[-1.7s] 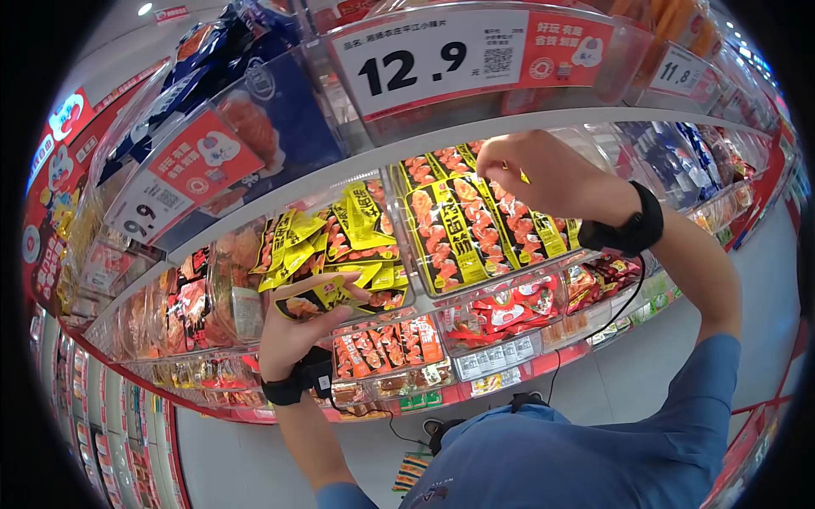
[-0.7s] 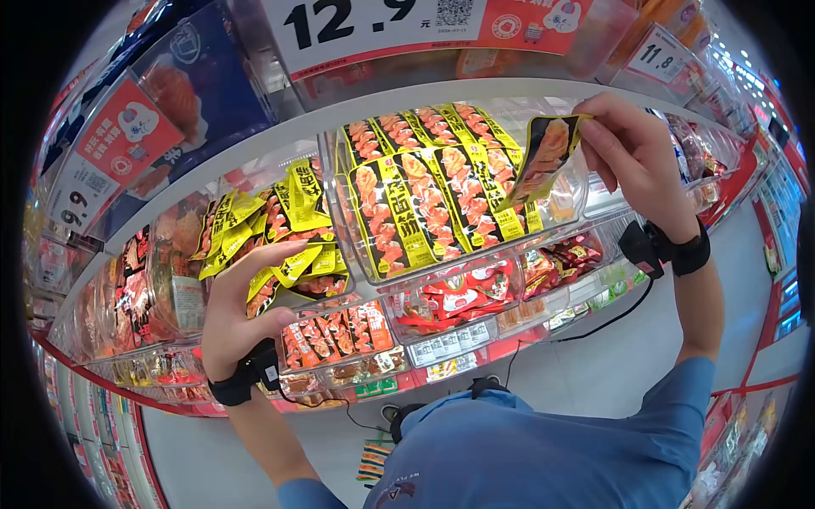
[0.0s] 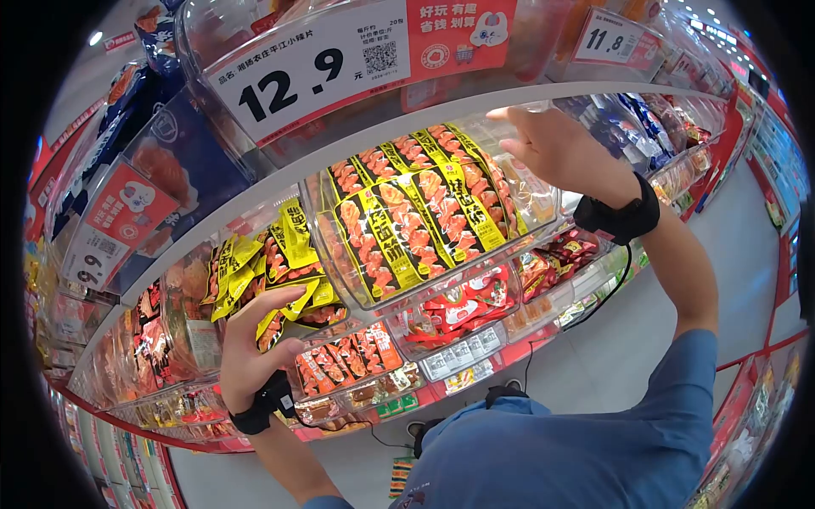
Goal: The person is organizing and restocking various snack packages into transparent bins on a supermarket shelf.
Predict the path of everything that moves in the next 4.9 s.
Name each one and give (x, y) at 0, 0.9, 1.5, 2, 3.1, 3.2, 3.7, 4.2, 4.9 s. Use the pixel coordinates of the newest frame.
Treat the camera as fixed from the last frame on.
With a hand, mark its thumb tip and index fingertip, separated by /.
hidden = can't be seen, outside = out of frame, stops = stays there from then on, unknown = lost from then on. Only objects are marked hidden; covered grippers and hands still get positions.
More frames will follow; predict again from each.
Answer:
yellow and black snack packet: (494, 188) (484, 174) (481, 170) (481, 170) (481, 170) (481, 170) (481, 170) hidden hidden
yellow and black snack packet: hidden hidden hidden hidden (269, 303) (292, 312) (343, 319) (385, 208) (412, 174)
yellow and black snack packet: hidden hidden hidden hidden hidden hidden (291, 274) (270, 254) (275, 260)
yellow and black snack packet: hidden hidden hidden hidden (229, 271) (235, 278) (258, 268) (254, 275) (266, 285)
left hand: (305, 349)/(297, 293) (311, 335)/(305, 296) (267, 325)/(243, 247) (253, 284)/(251, 237) (256, 358)/(256, 343) (272, 369)/(282, 363) (309, 362)/(323, 355) (275, 323)/(278, 299) (274, 326)/(278, 298)
right hand: (510, 140)/(501, 117) (508, 212)/(509, 210) (485, 228)/(469, 189) (492, 221)/(479, 180) (491, 225)/(480, 198) (478, 247)/(459, 212) (354, 292)/(340, 280) (428, 164)/(412, 157) (439, 210)/(425, 192)

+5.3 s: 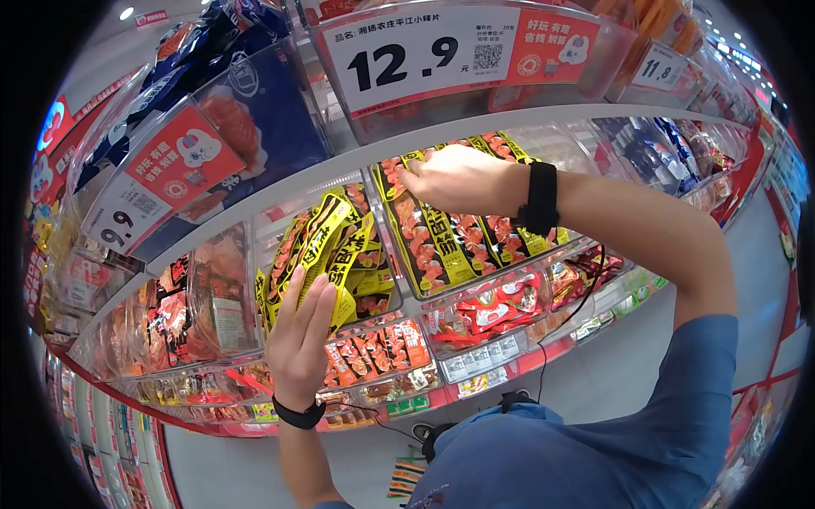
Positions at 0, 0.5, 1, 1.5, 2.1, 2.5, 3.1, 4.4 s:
yellow and black snack packet: (321, 242) (324, 238) (347, 245) (421, 200) (423, 167) (413, 172) (405, 171) (405, 171)
yellow and black snack packet: hidden hidden hidden (334, 245) (326, 254) (322, 257) (331, 268) (416, 242)
yellow and black snack packet: (312, 270) (312, 277) (311, 285) (316, 278) (312, 287) (309, 284) (305, 292) (304, 298)
left hand: (317, 310)/(327, 285) (314, 316)/(324, 291) (306, 329)/(306, 301) (324, 323)/(317, 296) (305, 322)/(316, 292) (312, 324)/(316, 289) (318, 335)/(323, 301) (317, 334)/(321, 302)
right hand: (431, 191)/(422, 176) (411, 219)/(410, 206) (416, 236)/(420, 223) (495, 170)/(472, 152) (458, 127)/(454, 125) (435, 155)/(436, 160) (440, 158)/(444, 155) (474, 192)/(451, 177)

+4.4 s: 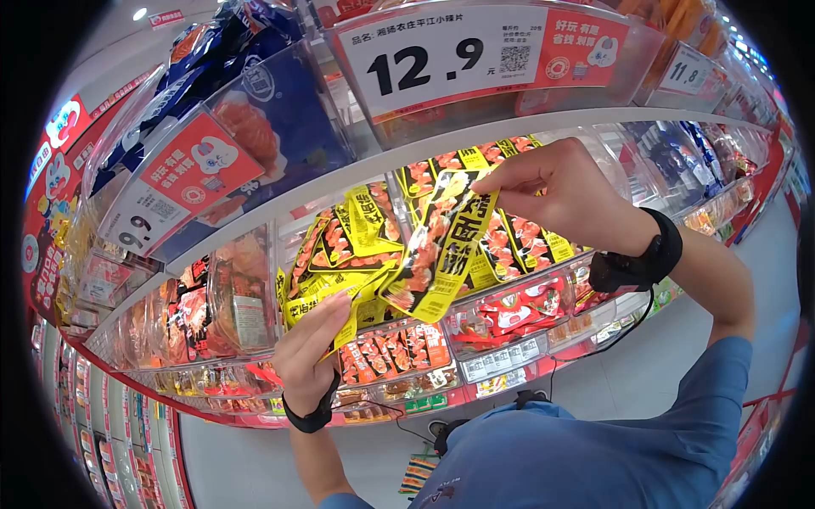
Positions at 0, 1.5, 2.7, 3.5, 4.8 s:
yellow and black snack packet: (439, 247) (499, 160) (500, 155) (500, 155) hidden
yellow and black snack packet: hidden (343, 283) (352, 288) (503, 224) (516, 150)
left hand: (338, 336)/(342, 305) (323, 331)/(338, 298) (313, 329)/(317, 299) (291, 308)/(290, 281) (290, 309)/(290, 283)
right hand: (500, 198)/(476, 182) (515, 191)/(500, 147) (405, 283)/(401, 274) (559, 196)/(548, 198) (535, 138)/(527, 136)

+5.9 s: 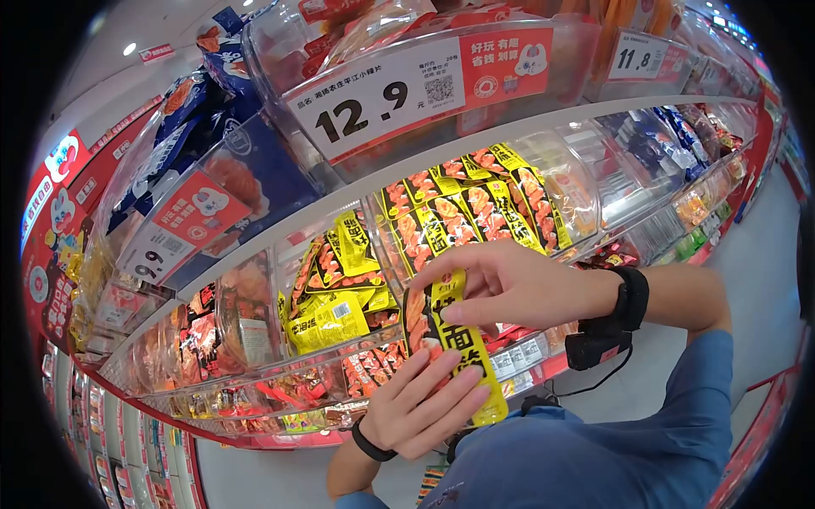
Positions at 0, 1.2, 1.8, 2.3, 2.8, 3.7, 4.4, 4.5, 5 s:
yellow and black snack packet: (452, 346) (429, 253) stops
yellow and black snack packet: (327, 324) (341, 315) (302, 320) (468, 315) (521, 215) (496, 157) stops
left hand: (460, 404)/(482, 384) (339, 324)/(330, 292) (271, 321)/(274, 318) (428, 362)/(436, 343) (344, 306)/(330, 282) (338, 303)/(333, 297) (334, 312)/(330, 292) (336, 311)/(331, 291) (352, 320)/(347, 241)
right hand: (447, 317)/(414, 284) (449, 232)/(428, 197) (443, 284)/(434, 257) (517, 311)/(464, 308) (548, 239)/(527, 200) (503, 155)/(495, 134) (490, 211)/(479, 191) (494, 244)/(474, 220) (494, 261)/(481, 208)

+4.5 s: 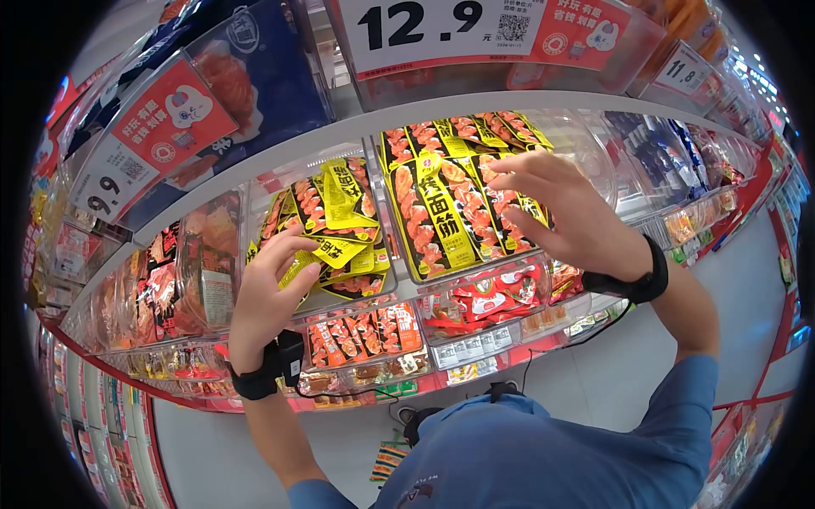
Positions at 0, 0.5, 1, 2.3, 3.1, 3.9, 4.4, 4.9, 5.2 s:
yellow and black snack packet: hidden hidden hidden (331, 262) (442, 244) (446, 135) (428, 151) (426, 152) (413, 147)
yellow and black snack packet: hidden hidden hidden (314, 217) (298, 263) (304, 265) (295, 268) stops
left hand: (316, 270)/(311, 246) (334, 283)/(341, 189) (342, 258)/(371, 195) (324, 301)/(327, 294) (325, 292)/(327, 270) (328, 296)/(329, 272) (322, 297)/(325, 272) (320, 295)/(327, 271) unknown
right hand: (513, 216)/(496, 186) (511, 235)/(507, 175) (526, 226)/(523, 170) (483, 285)/(465, 248) (507, 248)/(500, 226) (481, 162)/(483, 151) (423, 119)/(423, 113) (457, 185)/(433, 130) (422, 162)/(416, 125)

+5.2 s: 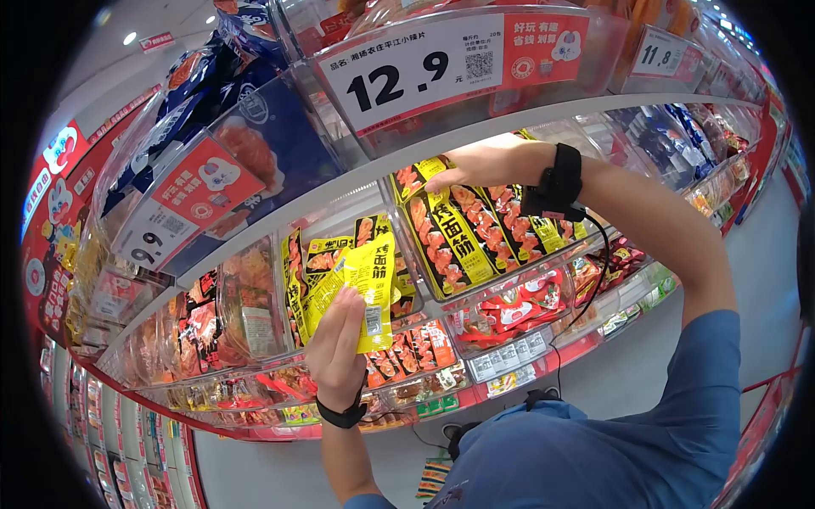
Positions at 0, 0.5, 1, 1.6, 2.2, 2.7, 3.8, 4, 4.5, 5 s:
yellow and black snack packet: (372, 290) (373, 290) (368, 298) (462, 191) (442, 163) (446, 161) (460, 162) stops
yellow and black snack packet: hidden hidden hidden (366, 275) (364, 276) (369, 274) (382, 290) (438, 239) (495, 153) (494, 150)
yellow and black snack packet: (326, 295) (327, 293) (333, 290) (331, 290) (329, 293) (332, 291) (340, 286) (340, 301) (356, 297) (358, 293)
right hand: (430, 191)/(421, 156) (426, 218)/(411, 201) (402, 315)/(378, 295) (486, 187)/(480, 170) (444, 176)/(431, 148) (473, 179)/(456, 156) (448, 261)/(450, 248) (489, 201)/(492, 198) (513, 142)/(505, 149) (503, 154)/(494, 143)

